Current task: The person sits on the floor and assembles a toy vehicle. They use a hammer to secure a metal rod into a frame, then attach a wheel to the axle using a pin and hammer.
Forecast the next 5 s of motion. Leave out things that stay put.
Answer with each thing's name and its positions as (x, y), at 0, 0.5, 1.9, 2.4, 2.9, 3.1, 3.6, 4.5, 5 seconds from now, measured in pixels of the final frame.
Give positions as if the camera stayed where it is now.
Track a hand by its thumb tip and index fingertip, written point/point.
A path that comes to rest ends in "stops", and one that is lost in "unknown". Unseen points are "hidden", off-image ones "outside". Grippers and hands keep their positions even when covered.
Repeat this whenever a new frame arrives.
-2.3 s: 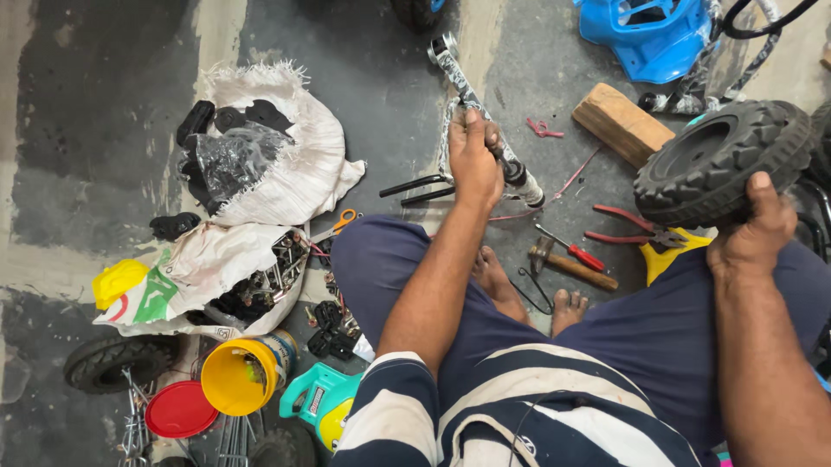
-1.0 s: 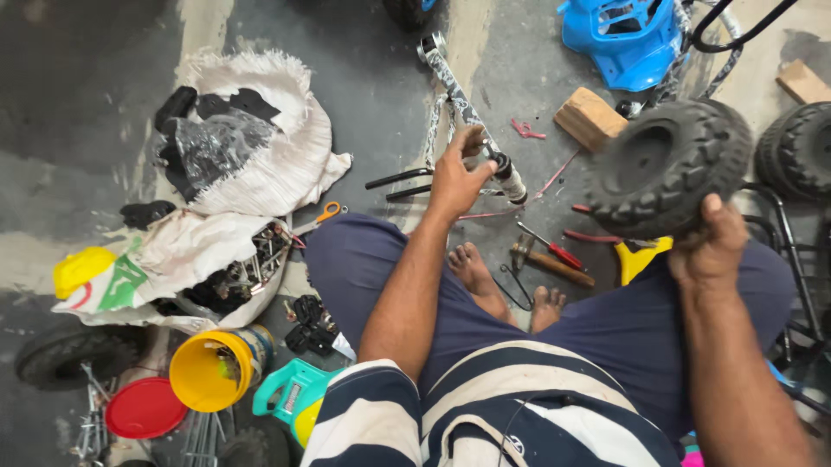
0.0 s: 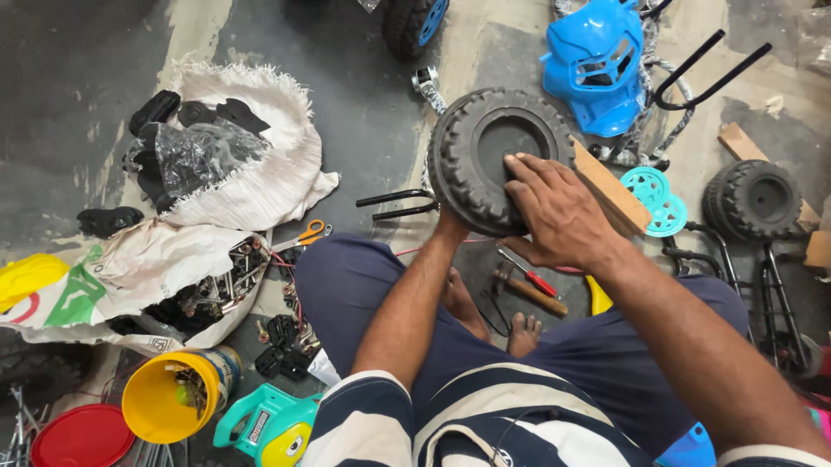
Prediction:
black plastic toy wheel: (501, 160) (502, 163) (639, 173) (582, 185) (570, 205) (564, 220) (614, 197) (620, 203) (653, 218)
black-and-white patterned metal frame with fork and axle: (430, 149) (432, 153) (473, 151) (455, 145) (455, 145) (455, 145) (447, 147) (440, 157) (503, 138)
left hand: (492, 184)/(493, 169) (496, 191)/(497, 171) (468, 151)/(463, 134) (488, 179)/(524, 175) (512, 188)/(522, 179) (520, 188)/(523, 189) (412, 169)/(398, 179) (436, 170)/(422, 170) (502, 162)/(474, 149)
right hand: (504, 242)/(512, 183) (513, 246)/(510, 181) (742, 226)/(687, 174) (668, 233)/(621, 197) (564, 293)/(596, 223) (560, 290)/(579, 232) (681, 229)/(643, 200) (671, 237)/(647, 211) (694, 255)/(680, 226)

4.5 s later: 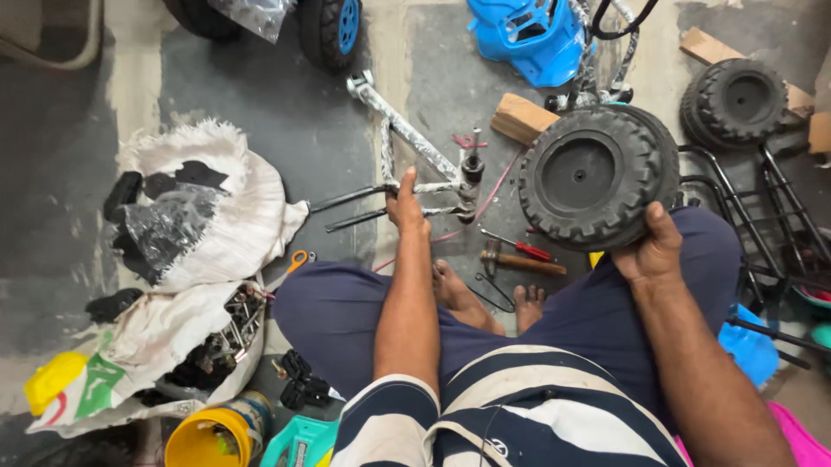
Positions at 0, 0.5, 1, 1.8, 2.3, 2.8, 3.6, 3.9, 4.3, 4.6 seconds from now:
black plastic toy wheel: (597, 176) (633, 188) (613, 208) (601, 206) (551, 156) (511, 143) (476, 160) (468, 143) (471, 148) (468, 152)
black-and-white patterned metal frame with fork and axle: (410, 158) (454, 138) (448, 142) (449, 148) (430, 138) (417, 149) (408, 152) (383, 134) stops
left hand: (410, 172)/(399, 172) (465, 159)/(435, 149) (481, 160)/(445, 155) (486, 163)/(448, 160) (427, 161)/(428, 168) (403, 166)/(411, 171) (399, 174)/(416, 179) (404, 153)/(393, 138) (434, 150)/(396, 119) (426, 159)/(387, 133)
right hand: (654, 206)/(629, 179) (681, 222)/(665, 190) (652, 241)/(643, 205) (593, 259)/(635, 214) (538, 235)/(563, 164) (501, 219)/(510, 143) (473, 245)/(461, 179) (469, 229)/(459, 162) (467, 84)/(479, 21) (580, 120)/(583, 120)

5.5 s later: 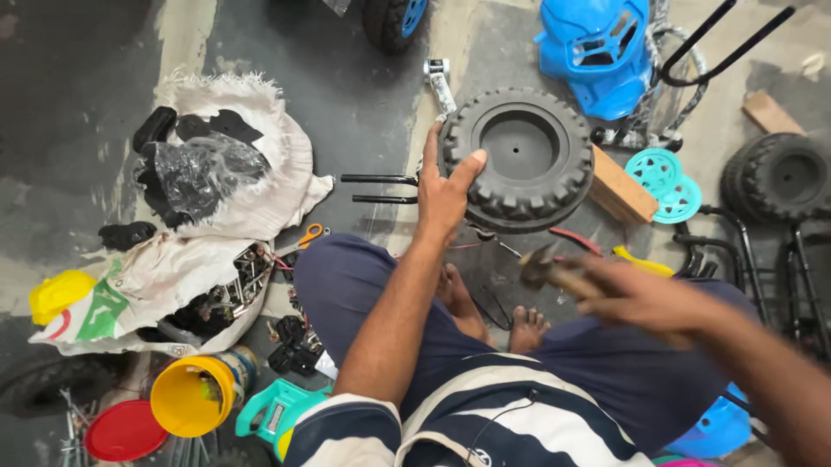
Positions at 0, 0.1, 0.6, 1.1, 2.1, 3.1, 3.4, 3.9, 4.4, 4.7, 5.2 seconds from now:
black plastic toy wheel: (515, 158) (517, 157) (519, 161) (517, 166) (527, 172) (536, 172) (535, 171) (532, 171) (527, 186) stops
wooden-handled hammer: (569, 278) (613, 227) (584, 90) (555, 141) (662, 193) (680, 192) (651, 205) (589, 173) (574, 166) (605, 166) (613, 219)
left hand: (480, 156)/(446, 119) (482, 153)/(443, 119) (484, 158)/(448, 124) (488, 162)/(449, 129) (483, 170)/(457, 133) (493, 183)/(462, 149) (495, 178)/(462, 149) (492, 184)/(459, 148) (490, 190)/(455, 152) (488, 191)/(455, 152) (488, 184)/(459, 146)
right hand: (579, 312)/(562, 261) (622, 264)/(614, 217) (581, 147)/(592, 88) (557, 168)/(557, 121) (655, 228)/(681, 197) (669, 222)/(678, 202) (656, 242)/(666, 211) (587, 229)/(579, 173) (599, 224)/(586, 170) (617, 211)/(632, 169) (598, 228)/(608, 227)

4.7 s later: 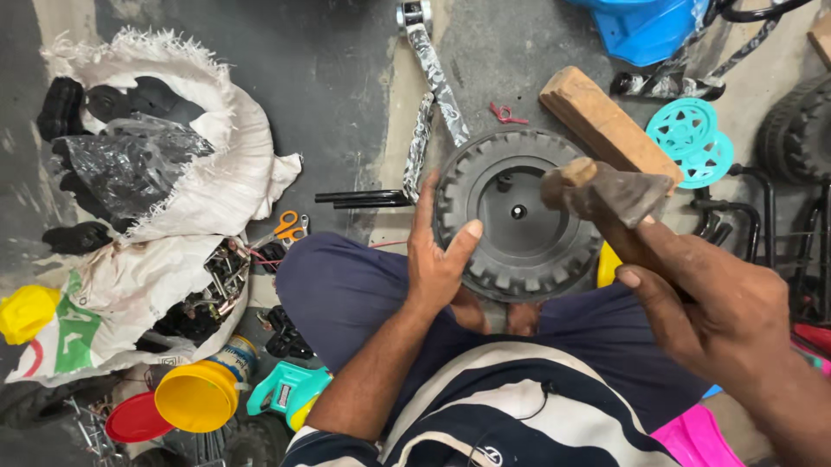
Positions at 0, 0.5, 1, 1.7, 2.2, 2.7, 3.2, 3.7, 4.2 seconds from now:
black plastic toy wheel: (519, 214) (520, 211) (500, 208) (499, 199) (492, 191) (486, 194) (484, 203) (497, 192) (493, 197)
wooden-handled hammer: (617, 221) (611, 211) (562, 281) stops
left hand: (475, 227)/(434, 174) (475, 213)/(438, 164) (481, 195)/(426, 139) (489, 185)/(437, 126) (481, 177)/(431, 125) (478, 179)/(429, 125) (477, 183)/(428, 127) (489, 177)/(442, 121) (485, 178)/(435, 121)
right hand: (629, 270)/(650, 225) (593, 218)/(604, 215) (580, 186)/(587, 160) (520, 196)/(555, 128) (526, 170)/(559, 106) (506, 162)/(525, 97) (496, 161)/(503, 106) (493, 160)/(497, 109) (501, 165)/(512, 109)

